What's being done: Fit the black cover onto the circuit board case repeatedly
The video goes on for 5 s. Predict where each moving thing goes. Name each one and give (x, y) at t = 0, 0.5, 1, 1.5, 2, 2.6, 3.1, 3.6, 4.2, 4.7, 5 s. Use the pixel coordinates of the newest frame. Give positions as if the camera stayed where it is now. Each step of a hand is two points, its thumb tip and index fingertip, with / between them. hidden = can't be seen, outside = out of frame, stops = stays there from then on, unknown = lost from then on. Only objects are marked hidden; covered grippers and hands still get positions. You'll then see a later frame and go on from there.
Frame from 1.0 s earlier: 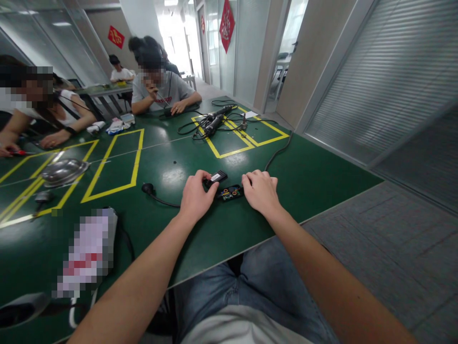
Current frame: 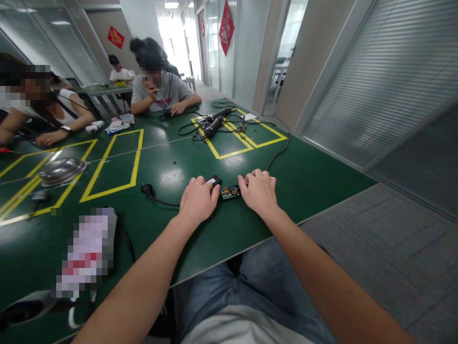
black cover with white label: (213, 182) (211, 182) (231, 189) (230, 191) (216, 180) (212, 180) (213, 180) (213, 181) (218, 179) (229, 188) (228, 189)
left hand: (218, 185)/(212, 196) (211, 187)/(207, 180) (228, 194)/(230, 186) (229, 198)/(230, 187) (214, 185)/(213, 177) (213, 186)/(209, 196) (215, 186)/(209, 197) (215, 187)/(210, 196) (216, 185)/(216, 175) (227, 196)/(229, 185) (226, 196)/(228, 184)

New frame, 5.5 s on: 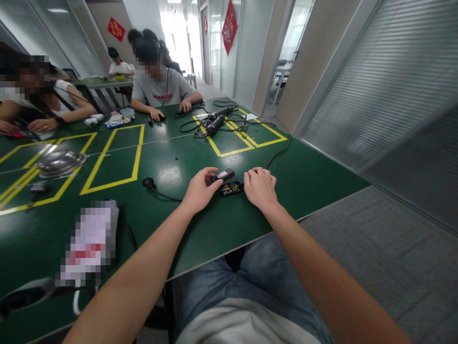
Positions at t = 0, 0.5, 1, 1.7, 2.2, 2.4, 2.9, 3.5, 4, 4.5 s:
black cover with white label: (223, 176) (215, 178) (215, 178) (215, 178) (226, 176) (231, 186) (230, 187) (229, 187) (225, 176) (215, 178)
left hand: (218, 183)/(217, 174) (219, 184)/(212, 192) (220, 183)/(211, 195) (213, 181)/(211, 173) (221, 182)/(224, 175) (228, 192)/(230, 185) (226, 194)/(227, 176) (227, 194)/(227, 184) (220, 181)/(220, 175) (215, 181)/(213, 187)

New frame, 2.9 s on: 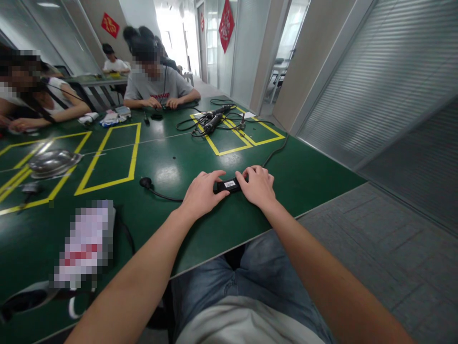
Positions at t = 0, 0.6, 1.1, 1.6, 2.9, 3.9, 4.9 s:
black cover with white label: (228, 185) (228, 185) (223, 175) (214, 177) (211, 177) (211, 176) (215, 175)
left hand: (225, 193)/(225, 175) (226, 193)/(226, 182) (219, 180)/(219, 174) (214, 179)/(211, 186) (216, 181)/(209, 191) (215, 182)/(208, 195) (212, 181)/(213, 172)

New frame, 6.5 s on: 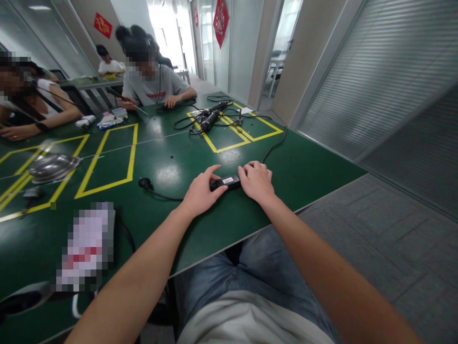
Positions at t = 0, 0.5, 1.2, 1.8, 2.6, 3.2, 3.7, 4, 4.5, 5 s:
black cover with white label: (227, 182) (208, 174) (209, 174) (208, 173) (208, 174) (209, 174) (209, 173) (216, 169) (228, 182) (227, 182)
left hand: (222, 187)/(221, 168) (204, 177)/(203, 178) (214, 177)/(207, 187) (212, 178)/(206, 186) (214, 179)/(206, 188) (215, 179)/(204, 187) (209, 177)/(205, 169) (213, 176)/(212, 165) (226, 190)/(226, 178) (225, 190)/(227, 178)

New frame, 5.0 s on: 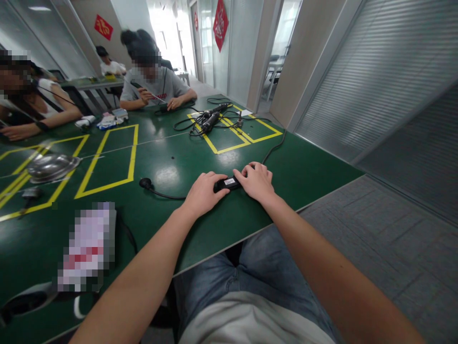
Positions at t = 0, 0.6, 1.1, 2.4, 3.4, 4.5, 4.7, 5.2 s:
black cover with white label: (228, 183) (227, 183) (227, 183) (228, 183) (209, 174) (210, 174) (218, 169) (228, 182)
left hand: (226, 190)/(227, 179) (225, 191)/(222, 185) (225, 191)/(224, 185) (224, 191)/(221, 185) (215, 179)/(209, 189) (209, 179)/(208, 170) (215, 176)/(216, 167) (226, 190)/(230, 181)
right hand: (234, 171)/(240, 179) (235, 170)/(241, 179) (233, 172)/(241, 180) (232, 172)/(240, 179) (237, 171)/(240, 180) (241, 167)/(242, 177) (242, 165)/(242, 175) (233, 170)/(241, 179)

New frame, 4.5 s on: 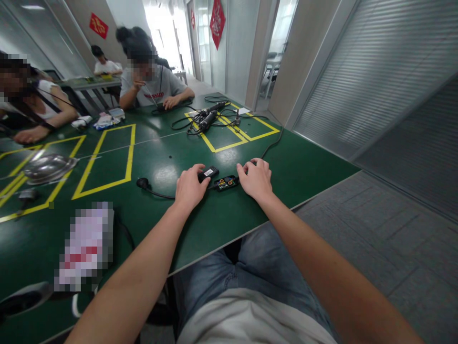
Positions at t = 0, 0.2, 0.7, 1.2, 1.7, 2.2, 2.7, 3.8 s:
black cover with white label: (208, 173) (215, 167) (226, 181) (225, 181) (222, 173) (210, 173) stops
left hand: (207, 178)/(205, 169) (212, 175)/(213, 166) (223, 188)/(228, 179) (222, 189)/(226, 179) (216, 179)/(219, 171) (209, 177)/(207, 180) (213, 176)/(208, 187) (213, 177)/(206, 187)
right hand: (238, 166)/(240, 175) (240, 163)/(240, 174) (231, 169)/(239, 177) (230, 169)/(239, 177) (237, 165)/(238, 176) (237, 170)/(238, 178) (236, 167)/(238, 177) (234, 166)/(239, 177)

